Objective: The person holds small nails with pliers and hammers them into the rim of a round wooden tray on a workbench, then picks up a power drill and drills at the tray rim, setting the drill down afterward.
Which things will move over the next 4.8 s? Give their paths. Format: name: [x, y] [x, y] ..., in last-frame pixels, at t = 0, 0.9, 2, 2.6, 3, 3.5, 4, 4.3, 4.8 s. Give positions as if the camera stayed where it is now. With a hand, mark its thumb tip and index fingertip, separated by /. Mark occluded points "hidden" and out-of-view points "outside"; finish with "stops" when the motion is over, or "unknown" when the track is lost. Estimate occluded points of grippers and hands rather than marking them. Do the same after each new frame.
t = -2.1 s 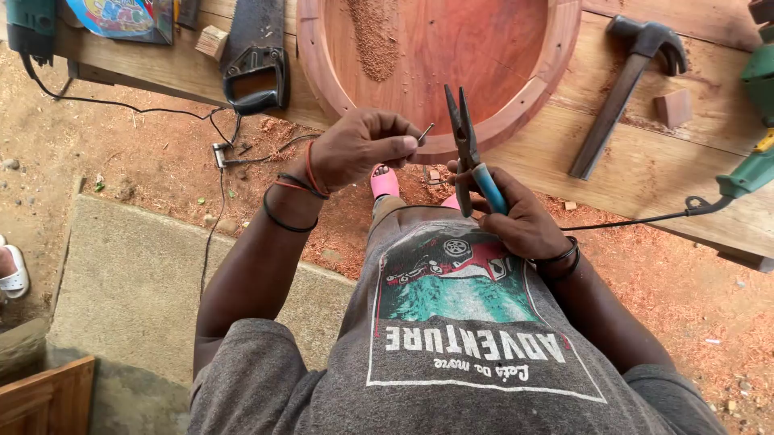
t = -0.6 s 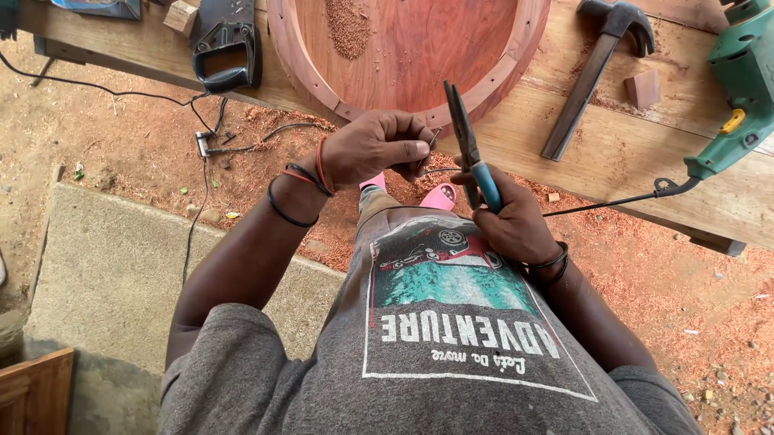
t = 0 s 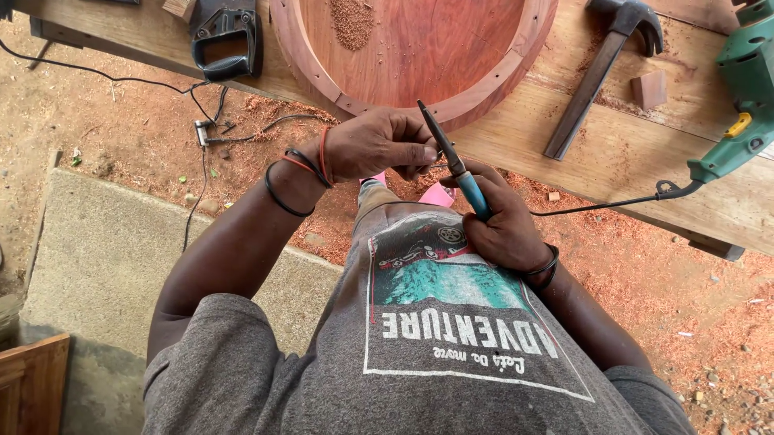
blue-handled long-nose pliers: [458, 167] [459, 167] [456, 184] [450, 177] [453, 167] [459, 170] [457, 163] [482, 161] [477, 161]
small metal nail: [440, 155] [443, 154] [436, 177] [432, 172] [440, 158] [443, 160] [446, 152] [448, 150] [450, 145]
left hand: [433, 157]/[433, 163] [435, 156]/[438, 162] [430, 174]/[428, 183] [423, 170]/[427, 173] [432, 160]/[430, 167] [434, 161]/[440, 165] [440, 155]/[440, 160] [471, 154]/[464, 163] [466, 154]/[464, 166]
right hand: [476, 219]/[448, 184] [475, 213]/[449, 185] [469, 225]/[461, 213] [462, 216]/[454, 200] [468, 214]/[453, 161] [477, 216]/[468, 144] [466, 213]/[448, 178] [478, 206]/[463, 178] [478, 212]/[461, 182]

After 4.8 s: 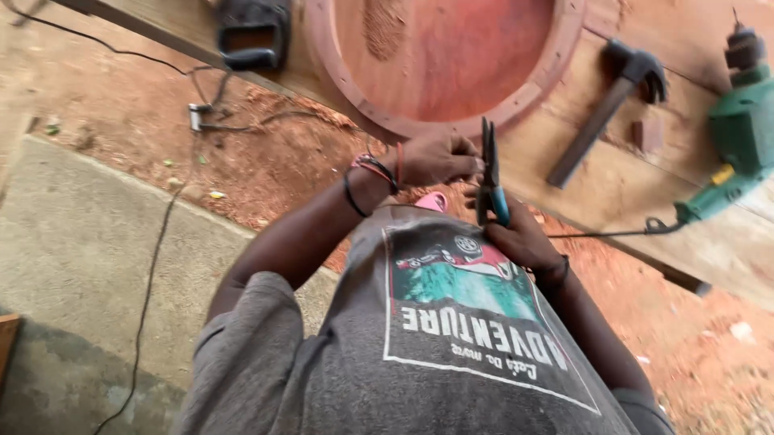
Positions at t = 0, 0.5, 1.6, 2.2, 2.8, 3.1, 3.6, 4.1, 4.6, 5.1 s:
blue-handled long-nose pliers: [491, 179] [472, 166] [515, 112] [582, 24] [595, 139] [584, 145] outside outside stops
claw hammer: [606, 108] [606, 108] [606, 108] [606, 108] [606, 108] [606, 108] [606, 108] [609, 61] [599, 100] [485, 229]
small metal nail: [472, 161] [475, 156] hidden hidden hidden hidden hidden hidden hidden [377, 68]
left hand: [483, 171]/[479, 183] [471, 161]/[469, 172] [501, 106]/[505, 103] outside [438, 129]/[445, 126] [364, 198]/[368, 193] [311, 277]/[308, 267] [271, 190]/[273, 182] [296, 71]/[298, 63] [373, 65]/[379, 53]
right hand: [487, 228]/[473, 198] [478, 220]/[467, 180] [503, 149]/[514, 138] [558, 64]/[573, 69] [567, 170]/[566, 154] [552, 176]/[555, 164] [483, 54]/[512, 8] [608, 72]/[638, 64] [589, 110]/[597, 107] [470, 230]/[472, 235]

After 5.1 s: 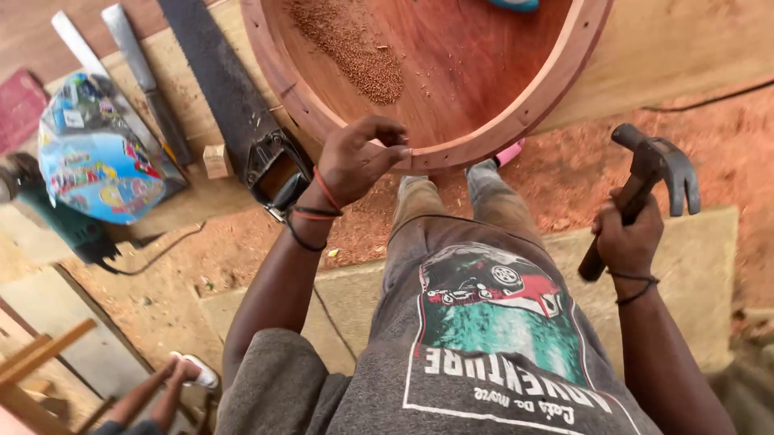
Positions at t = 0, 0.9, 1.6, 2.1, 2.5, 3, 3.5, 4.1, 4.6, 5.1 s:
claw hammer: [634, 193] [523, 258] [505, 222] [504, 217] [508, 224] [514, 228] [509, 240] [519, 245] [517, 244] [520, 252]
small metal nail: [409, 150] [448, 153] hidden hidden hidden hidden hidden hidden hidden hidden
left hand: [403, 152]/[399, 135] [433, 162]/[440, 151] [440, 159]/[448, 152] [417, 152]/[422, 149] [417, 155]/[423, 153] [404, 114]/[395, 109] [386, 82]/[379, 74] [386, 75]/[390, 68] stops
right hand: [611, 199]/[617, 201] [508, 273]/[507, 266] [490, 253]/[500, 235] [489, 243]/[502, 224] [494, 249]/[504, 234] [499, 249]/[512, 234] [493, 257]/[506, 241] [494, 257]/[512, 239] stops

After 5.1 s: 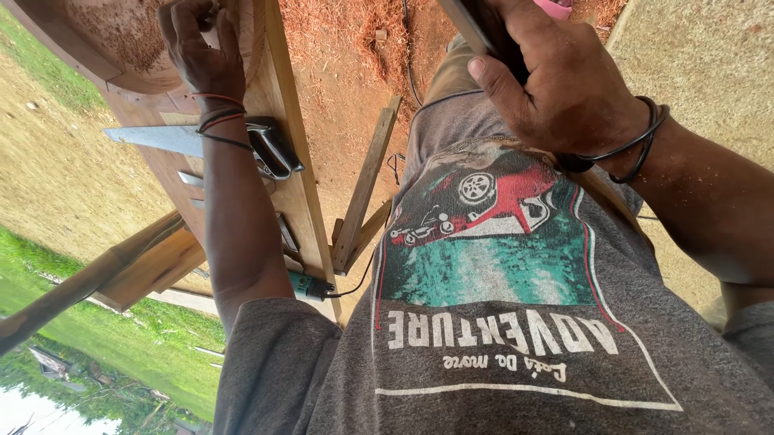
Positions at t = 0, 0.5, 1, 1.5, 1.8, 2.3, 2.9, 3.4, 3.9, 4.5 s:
claw hammer: [481, 24] [481, 27] [477, 27] [482, 26] [487, 10] [462, 33] [376, 15] [349, 10] [346, 4] outside
small metal nail: hidden hidden hidden hidden hidden outside outside outside outside [257, 7]
left hand: [223, 9]/[207, 8] [222, 8]/[209, 8] [226, 5]/[208, 4] [238, 10]/[227, 13] [228, 5]/[223, 8] outside outside [267, 3]/outside [265, 6]/outside [282, 26]/outside
right hand: [477, 70]/outside [477, 72]/[485, 5] [474, 72]/[482, 5] [478, 71]/[486, 3] [488, 66]/[490, 11] [473, 88]/[473, 40] [419, 81]/outside [398, 72]/outside [402, 64]/outside [432, 49]/outside

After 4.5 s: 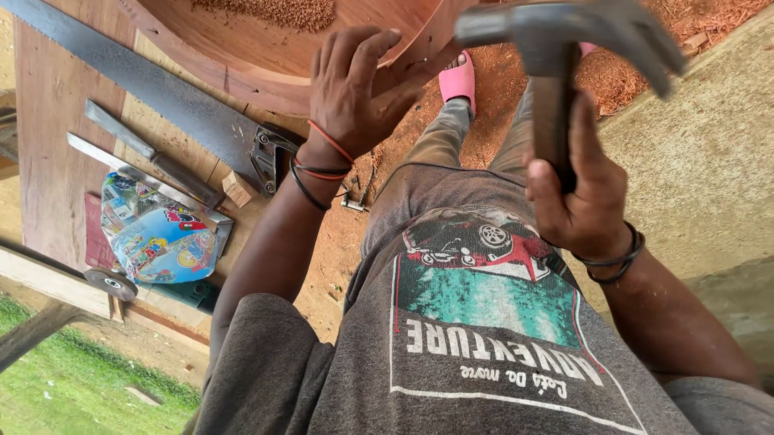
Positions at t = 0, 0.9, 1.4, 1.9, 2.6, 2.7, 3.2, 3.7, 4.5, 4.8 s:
claw hammer: [551, 103] [520, 102] [521, 105] [523, 103] [560, 109] [491, 114] [490, 113] [501, 113] [481, 117] [545, 121]
left hand: [419, 84]/[392, 34] [404, 78]/[388, 61] [404, 83]/[388, 60] [402, 76]/[389, 61] [404, 79]/[390, 61] [399, 74]/[387, 63] [395, 79]/[387, 67] [400, 78]/[385, 65] [393, 80]/[384, 66] [400, 84]/[384, 65]
right hand: [538, 164]/[586, 97] [522, 157]/[549, 85] [522, 159]/[552, 87] [523, 160]/[560, 87] [525, 165]/[581, 102] [500, 161]/[520, 96] [497, 165]/[521, 95] [502, 163]/[529, 95] [487, 168]/[509, 100] [513, 171]/[571, 104]

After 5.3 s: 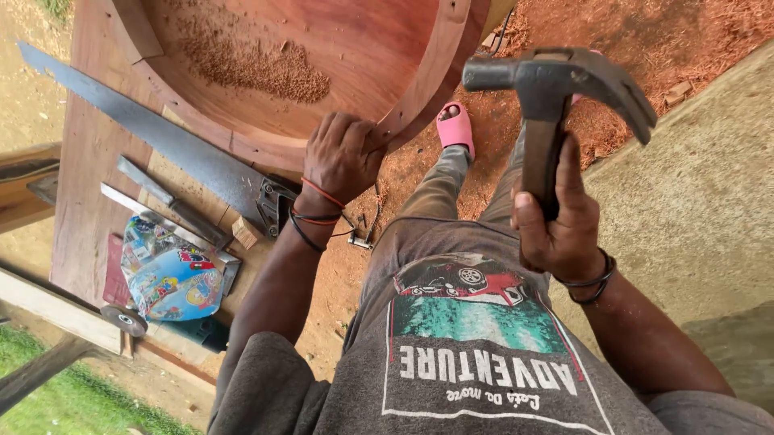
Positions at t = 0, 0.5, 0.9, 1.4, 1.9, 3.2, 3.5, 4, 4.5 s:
claw hammer: [542, 147] [494, 155] [466, 139] [472, 146] [458, 145] [455, 152] [551, 166] [524, 161] [457, 153]
left hand: [386, 144]/[374, 127] [372, 132]/[343, 89] [164, 56]/[119, 37] [172, 72]/[138, 44] [171, 71]/[134, 37] [171, 67]/[120, 32] stops
right hand: [524, 197]/[574, 133] [496, 199]/[519, 133] [474, 190]/[493, 124] [473, 193]/[502, 130] [473, 189]/[495, 123] [474, 197]/[489, 151] [500, 207]/[553, 154] [491, 203]/[537, 145] [479, 195]/[511, 140]

